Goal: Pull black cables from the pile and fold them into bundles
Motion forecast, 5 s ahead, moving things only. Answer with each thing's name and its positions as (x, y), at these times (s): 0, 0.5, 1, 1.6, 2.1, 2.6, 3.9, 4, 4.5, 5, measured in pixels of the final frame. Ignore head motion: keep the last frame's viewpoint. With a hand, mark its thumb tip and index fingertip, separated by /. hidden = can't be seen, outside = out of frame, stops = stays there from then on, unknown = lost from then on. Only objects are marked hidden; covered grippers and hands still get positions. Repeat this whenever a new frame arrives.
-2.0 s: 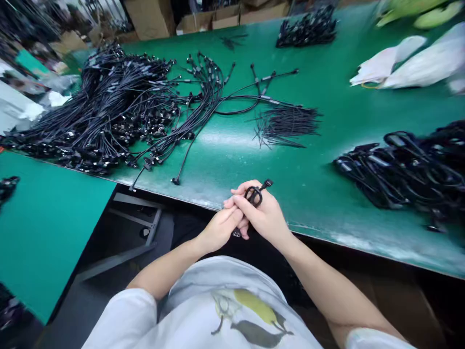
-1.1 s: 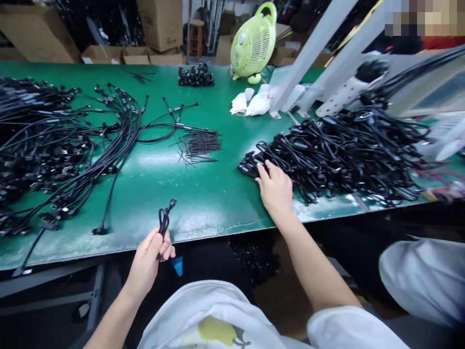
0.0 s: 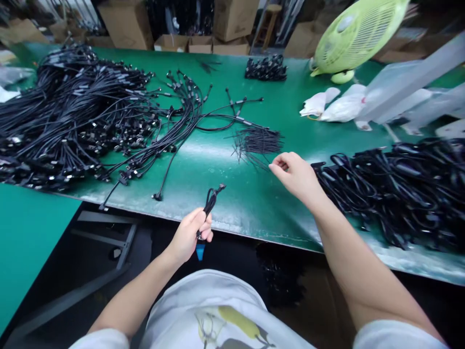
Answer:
black cable with connectors: (207, 208) (215, 209) (224, 210) (213, 201) (216, 200) (212, 220) (214, 207) (211, 202) (208, 203) (208, 197)
thin black twist tie: (263, 164) (208, 210) hidden hidden (216, 207) (213, 218) hidden hidden hidden hidden
left hand: (209, 209)/(209, 223) (213, 215)/(220, 212) (215, 220)/(222, 224) (213, 208)/(220, 207) (210, 217)/(226, 229) (210, 221)/(210, 237) (219, 202)/(224, 204) (213, 196)/(218, 197) (206, 195)/(215, 202) (212, 198)/(217, 210)
right hand: (271, 168)/(274, 171) (222, 221)/(229, 229) (220, 229)/(214, 224) (219, 206)/(221, 211) (221, 209)/(223, 215) (218, 215)/(223, 220) (220, 218)/(224, 184) (213, 233)/(220, 192) (212, 228)/(216, 205) (216, 232)/(220, 215)

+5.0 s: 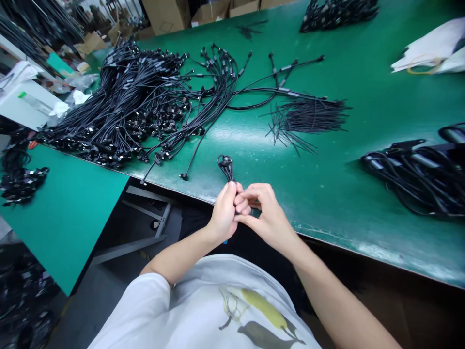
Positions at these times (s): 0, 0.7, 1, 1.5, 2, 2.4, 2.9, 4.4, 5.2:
black cable with connectors: (230, 178) (273, 203) (277, 194) (285, 203) (295, 191) (461, 151) hidden hidden hidden
black cable with connectors: hidden hidden hidden hidden hidden hidden (192, 126) (204, 144) (188, 147)
left hand: (234, 178)/(240, 192) (274, 206)/(279, 225) (277, 197)/(272, 214) (280, 205)/(271, 231) (288, 200)/(288, 216) (260, 198)/(266, 199) (177, 150)/(176, 143) (189, 183)/(198, 184) (156, 168)/(164, 156)
right hand: (237, 213)/(243, 197) (278, 183)/(272, 175) (298, 178)/(279, 170) (300, 207)/(265, 188) (296, 192)/(281, 187) (451, 165)/(462, 151) (324, 165)/(310, 147) unknown

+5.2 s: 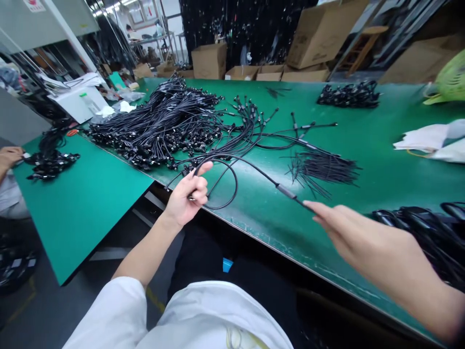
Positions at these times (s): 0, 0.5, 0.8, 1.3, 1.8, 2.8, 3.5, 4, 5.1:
black cable with connectors: (231, 165) (267, 220) (263, 226) (270, 254) (276, 242) (290, 256) (247, 209) (255, 214) (275, 245)
left hand: (201, 175)/(208, 168) (261, 231)/(256, 239) (251, 214)/(259, 240) (269, 252)/(261, 267) (279, 239)/(283, 256) (292, 255)/(298, 272) (250, 204)/(252, 210) (264, 214)/(261, 225) (282, 236)/(277, 255)
right hand: (318, 224)/(300, 209) (270, 221)/(270, 215) (268, 204)/(267, 221) (273, 213)/(275, 219) (285, 191)/(276, 204) (285, 197)/(281, 213) (255, 231)/(258, 221) (274, 235)/(270, 217) (289, 247)/(285, 249)

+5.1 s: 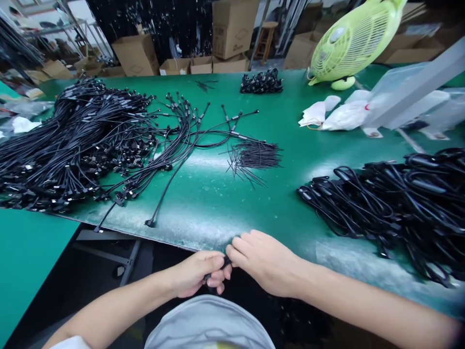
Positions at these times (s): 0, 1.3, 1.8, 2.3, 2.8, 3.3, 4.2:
black cable with connectors: (222, 264) hidden hidden (209, 237) (200, 261) (210, 237) (226, 229)
thin black twist tie: (226, 259) hidden hidden (208, 246) (203, 258) hidden hidden
left hand: (224, 255)/(226, 275) (203, 247)/(210, 248) (215, 263)/(221, 264) (193, 254)/(211, 265) (197, 255)/(203, 259) (213, 255)/(221, 235) (233, 244)/(228, 244)
right hand: (236, 258)/(234, 259) (207, 262)/(196, 258) (224, 263)/(227, 267) (210, 240)/(217, 252) (218, 249)/(218, 259) (212, 250)/(219, 267) (215, 224)/(216, 211)

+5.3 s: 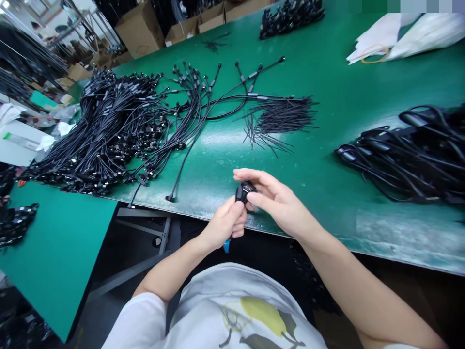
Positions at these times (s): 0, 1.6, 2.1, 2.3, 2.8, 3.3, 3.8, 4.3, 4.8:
black cable with connectors: (209, 111) (219, 139) (237, 94) (214, 102) (246, 184) (200, 167) (229, 204) (224, 207) (246, 224)
left hand: (246, 201)/(250, 209) (190, 198)/(197, 195) (151, 190)/(156, 198) (150, 188)/(159, 189) (193, 229)/(209, 230) (149, 202)/(156, 185) (201, 239)/(211, 237) (193, 219)/(204, 223) (232, 243)/(238, 245)
right hand: (244, 195)/(237, 179) (273, 166)/(267, 149) unknown

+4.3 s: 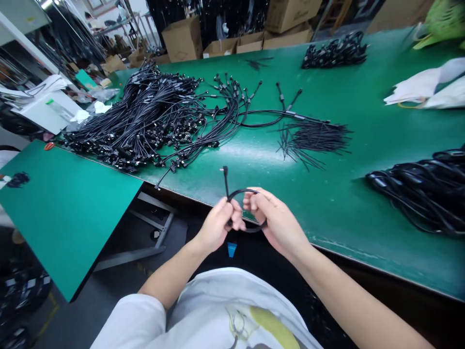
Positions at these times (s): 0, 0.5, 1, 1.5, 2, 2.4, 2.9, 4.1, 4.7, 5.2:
black cable with connectors: (243, 208) (263, 232) (252, 222) (260, 230) (264, 236) (270, 230) (255, 237) (243, 210) (251, 212) (249, 210)
left hand: (236, 204)/(240, 212) (264, 237)/(264, 242) (265, 237)/(261, 237) (273, 248)/(267, 241) (275, 237)/(273, 246) (272, 231)/(273, 243) (259, 238)/(256, 246) (244, 209)/(249, 205) (242, 223)/(247, 209) (250, 223)/(245, 200)
right hand: (254, 190)/(252, 200) (278, 194)/(273, 193) (260, 201)/(248, 206) (257, 197)/(253, 204) (266, 185)/(262, 200) (270, 189)/(270, 204) (267, 238)/(270, 244) (252, 219)/(248, 220) (249, 234)/(236, 225) (254, 219)/(256, 224)

